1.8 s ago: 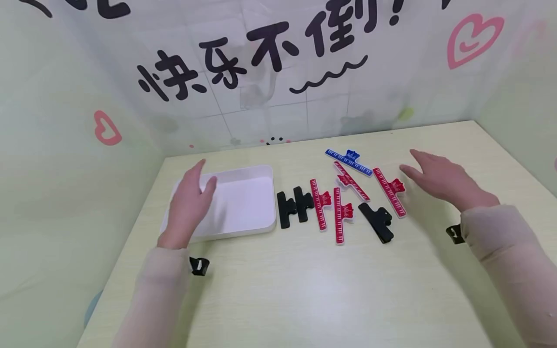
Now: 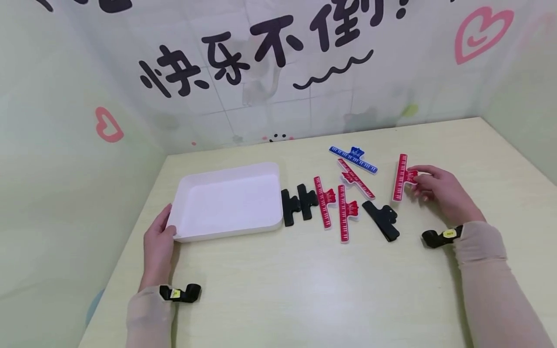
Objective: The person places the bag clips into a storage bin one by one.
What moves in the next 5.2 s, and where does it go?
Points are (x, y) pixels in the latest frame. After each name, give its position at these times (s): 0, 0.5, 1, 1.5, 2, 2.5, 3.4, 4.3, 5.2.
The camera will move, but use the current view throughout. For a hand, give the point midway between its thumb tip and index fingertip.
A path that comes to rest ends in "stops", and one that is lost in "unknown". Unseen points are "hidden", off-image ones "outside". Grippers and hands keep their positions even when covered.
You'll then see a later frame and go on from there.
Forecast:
red bag clip with piano-key print: (403, 177) (395, 168) (378, 157) (363, 146) (351, 147) (332, 151) (275, 184) (263, 198) (263, 201)
right hand: (402, 173) (395, 164) (380, 152) (367, 142) (354, 141) (333, 147) (274, 177) (260, 198) (257, 202)

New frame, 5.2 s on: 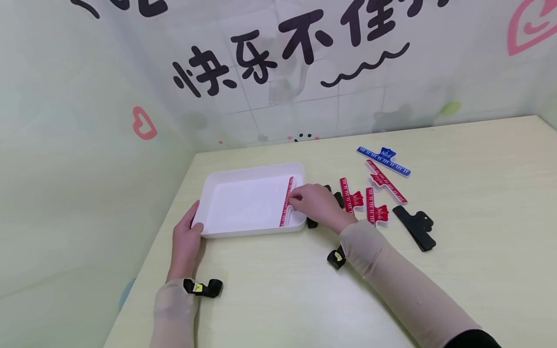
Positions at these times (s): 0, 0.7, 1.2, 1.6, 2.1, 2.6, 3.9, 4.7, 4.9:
right hand: (281, 202) (281, 205) (281, 202) (296, 178) (339, 149) (387, 141) (379, 154) (380, 162) (380, 164)

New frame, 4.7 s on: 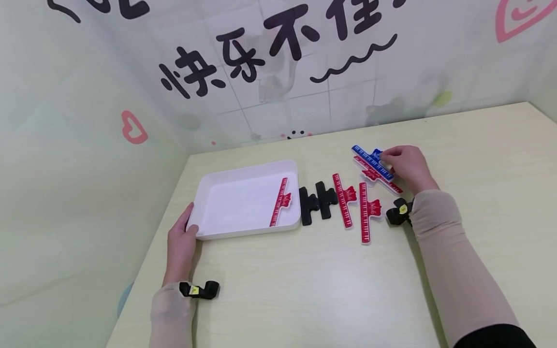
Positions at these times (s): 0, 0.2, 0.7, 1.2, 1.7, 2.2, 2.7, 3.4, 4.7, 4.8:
blue bag clip with piano-key print: (373, 162) (373, 162) (374, 159) (376, 157) (376, 160) (379, 167) (376, 169) (376, 168) (340, 155) (335, 154)
right hand: (373, 156) (373, 158) (374, 156) (375, 150) (376, 153) (378, 153) (374, 155) (370, 157) (339, 146) (335, 148)

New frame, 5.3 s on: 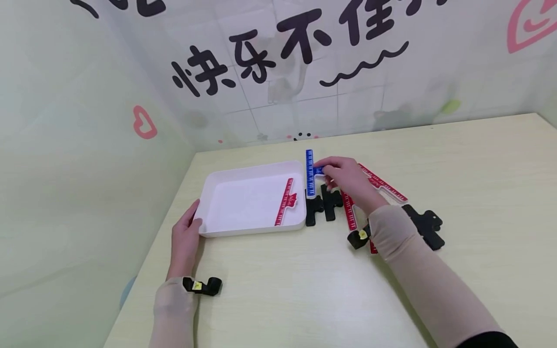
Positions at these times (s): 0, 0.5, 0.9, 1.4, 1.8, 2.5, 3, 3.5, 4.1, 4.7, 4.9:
blue bag clip with piano-key print: (312, 172) (284, 184) (272, 187) (269, 199) (272, 201) (266, 201) stops
right hand: (311, 166) (283, 179) (271, 181) (264, 195) (265, 198) (262, 201) (263, 201) (264, 198) (268, 188) (299, 169) (313, 166)

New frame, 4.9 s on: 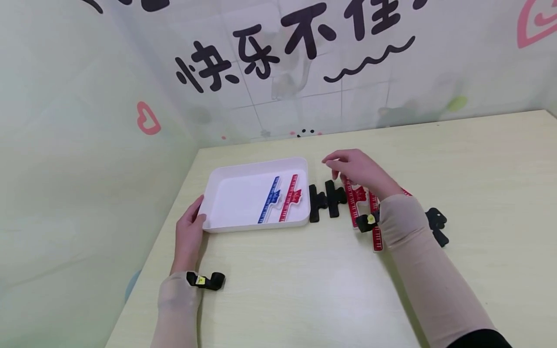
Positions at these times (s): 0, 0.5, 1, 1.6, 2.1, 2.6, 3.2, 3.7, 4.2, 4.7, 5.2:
red bag clip with piano-key print: (354, 198) (354, 198) (354, 198) (354, 198) (354, 198) (352, 200) (352, 201) (353, 197) (339, 187) (317, 172) (291, 175)
right hand: (317, 163) (329, 165) (343, 174) (347, 181) (347, 182) (344, 186) (343, 188) (345, 186) (332, 176) (313, 161) (291, 165)

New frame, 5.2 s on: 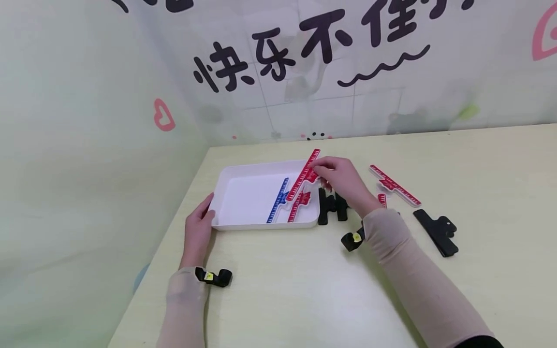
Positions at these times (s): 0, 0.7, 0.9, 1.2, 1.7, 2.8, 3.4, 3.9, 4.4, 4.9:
red bag clip with piano-key print: (305, 175) (278, 179) (278, 180) (274, 185) (273, 196) (267, 198) (263, 197) stops
right hand: (304, 166) (281, 172) (278, 173) (273, 182) (270, 192) (266, 194) (264, 195) (264, 198) (264, 199) (268, 192)

